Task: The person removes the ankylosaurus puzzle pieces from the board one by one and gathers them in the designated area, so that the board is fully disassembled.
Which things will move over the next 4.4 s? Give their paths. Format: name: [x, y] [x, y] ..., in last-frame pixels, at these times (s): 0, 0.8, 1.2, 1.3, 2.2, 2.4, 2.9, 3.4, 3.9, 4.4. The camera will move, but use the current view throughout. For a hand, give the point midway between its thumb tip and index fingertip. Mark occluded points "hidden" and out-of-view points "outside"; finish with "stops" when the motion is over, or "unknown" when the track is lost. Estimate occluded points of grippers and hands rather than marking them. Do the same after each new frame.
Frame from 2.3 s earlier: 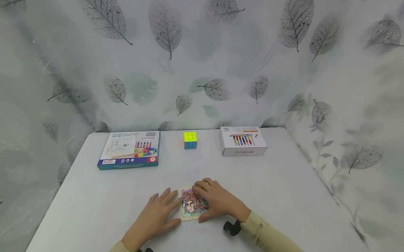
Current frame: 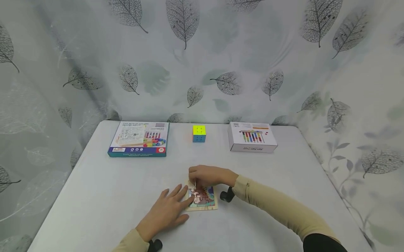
pink and red-brown corner puzzle piece: [198, 184] [197, 183] [203, 173] [213, 170] [220, 177] [220, 178] hidden hidden hidden hidden
right hand: [196, 185] [197, 185] [205, 173] [211, 170] [219, 174] [219, 173] [202, 187] stops

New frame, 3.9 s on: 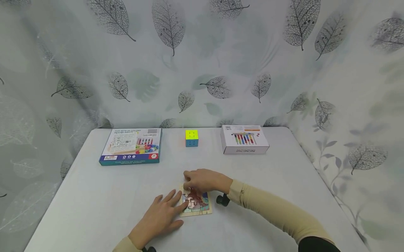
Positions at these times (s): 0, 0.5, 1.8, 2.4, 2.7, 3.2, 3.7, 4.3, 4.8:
purple and red-brown edge puzzle piece: [193, 190] [193, 189] [201, 176] [226, 178] [229, 180] [227, 180] [226, 179] [224, 180] hidden
right hand: [193, 192] [193, 192] [200, 179] [227, 177] [230, 178] [228, 178] [227, 178] [221, 176] [204, 188]

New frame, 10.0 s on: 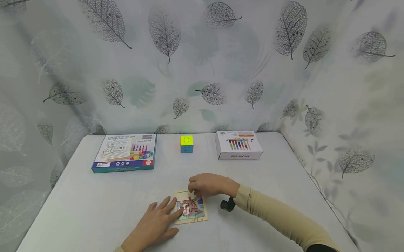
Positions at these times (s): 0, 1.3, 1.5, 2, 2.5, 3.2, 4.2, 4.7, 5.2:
purple, white and green corner puzzle piece: [195, 193] [236, 177] [238, 180] [239, 184] [238, 184] [234, 185] stops
right hand: [195, 196] [235, 174] [237, 176] [240, 180] [236, 180] [233, 182] [228, 181] [201, 191] [182, 205]

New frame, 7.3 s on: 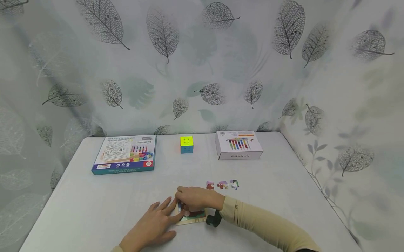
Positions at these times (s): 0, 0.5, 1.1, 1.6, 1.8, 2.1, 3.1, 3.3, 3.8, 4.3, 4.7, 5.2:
blue and brown edge puzzle piece: [181, 205] [181, 205] [181, 206] [181, 206] [181, 205] [180, 206] [181, 206] [181, 206] [183, 204] [192, 200] [203, 197] [211, 197]
right hand: [183, 207] [183, 206] [183, 207] [183, 207] [183, 207] [182, 208] [182, 207] [181, 206] [184, 204] [192, 199] [204, 195] [211, 195]

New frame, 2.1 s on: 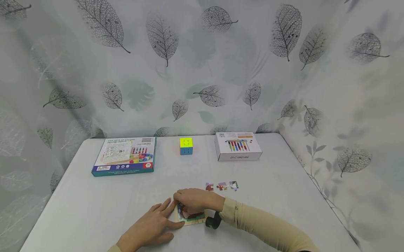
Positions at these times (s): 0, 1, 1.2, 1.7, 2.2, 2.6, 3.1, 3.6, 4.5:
blue and brown edge puzzle piece: [180, 207] [180, 208] [180, 208] [182, 206] [191, 202] [202, 199] [210, 199] [210, 201] hidden
right hand: [182, 209] [181, 208] [181, 208] [183, 205] [191, 201] [203, 196] [211, 196] [211, 200] [196, 202]

